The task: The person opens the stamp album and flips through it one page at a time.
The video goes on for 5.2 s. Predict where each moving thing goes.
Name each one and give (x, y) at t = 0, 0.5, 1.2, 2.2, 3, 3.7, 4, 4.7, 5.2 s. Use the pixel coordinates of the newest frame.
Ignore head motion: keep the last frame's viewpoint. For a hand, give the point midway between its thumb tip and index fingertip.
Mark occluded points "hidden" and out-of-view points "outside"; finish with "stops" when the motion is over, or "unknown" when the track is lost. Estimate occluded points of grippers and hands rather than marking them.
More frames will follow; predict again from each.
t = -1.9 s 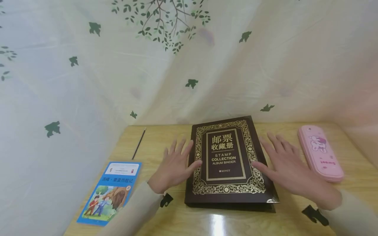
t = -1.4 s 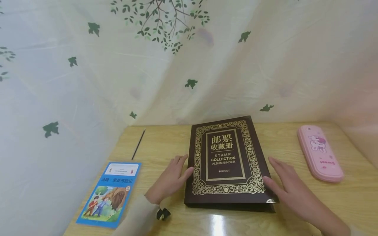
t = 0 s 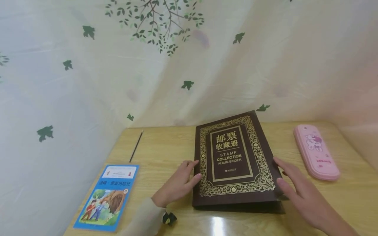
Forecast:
dark brown stamp album binder: (233, 161) (244, 159) (244, 161) (240, 165) (235, 169) (226, 168) (222, 168) stops
left hand: (200, 166) (210, 167) (208, 150) (223, 138) (205, 136) (173, 137) (162, 138) (142, 144) (146, 151)
right hand: (276, 168) (289, 158) (281, 147) (247, 153) (235, 166) (249, 176) (261, 185) (269, 189) (275, 187)

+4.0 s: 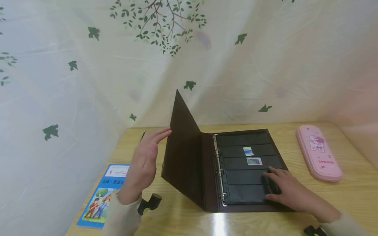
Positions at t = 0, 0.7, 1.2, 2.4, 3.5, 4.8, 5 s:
left hand: (165, 136) (145, 143) (148, 150) (172, 174) unknown
right hand: (263, 185) (271, 189) (277, 187) (277, 185) (289, 185) (290, 180) (287, 177)

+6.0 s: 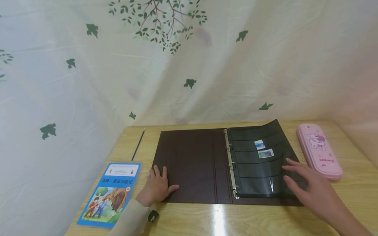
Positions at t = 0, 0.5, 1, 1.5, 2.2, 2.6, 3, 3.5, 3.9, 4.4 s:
right hand: (283, 172) (274, 173) (269, 167) (259, 160) (252, 155) (261, 142) (258, 142) (251, 146) (243, 151) (234, 157)

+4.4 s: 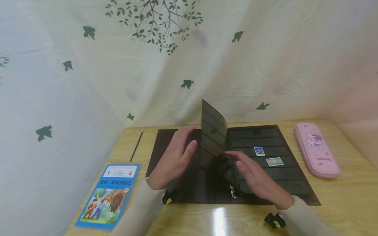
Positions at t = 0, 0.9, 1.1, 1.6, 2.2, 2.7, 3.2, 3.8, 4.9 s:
left hand: (197, 134) (202, 165) (203, 170) (205, 175) (204, 176) (201, 176) (197, 177) (189, 180) (190, 178)
right hand: (231, 157) (218, 167) (216, 171) (232, 165) (232, 169) (230, 168) (224, 169) (219, 171) (221, 169)

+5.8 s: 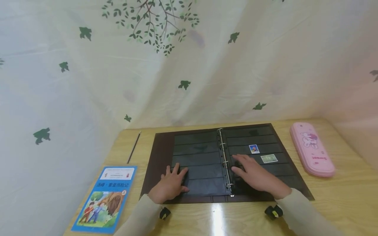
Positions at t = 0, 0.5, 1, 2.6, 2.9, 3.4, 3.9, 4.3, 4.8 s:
right hand: (234, 161) (270, 175) (283, 177) (273, 174) (269, 173) (262, 171) (257, 161) (258, 150) (263, 138)

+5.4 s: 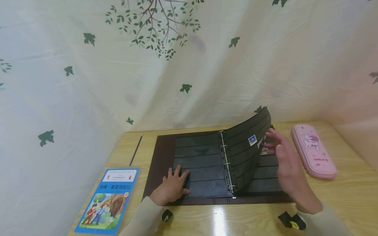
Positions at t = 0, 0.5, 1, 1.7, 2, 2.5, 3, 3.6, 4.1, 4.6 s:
right hand: (275, 137) (272, 140) (263, 141) (235, 151) (224, 161) (212, 182) (213, 184) (231, 172) (229, 172) (224, 172)

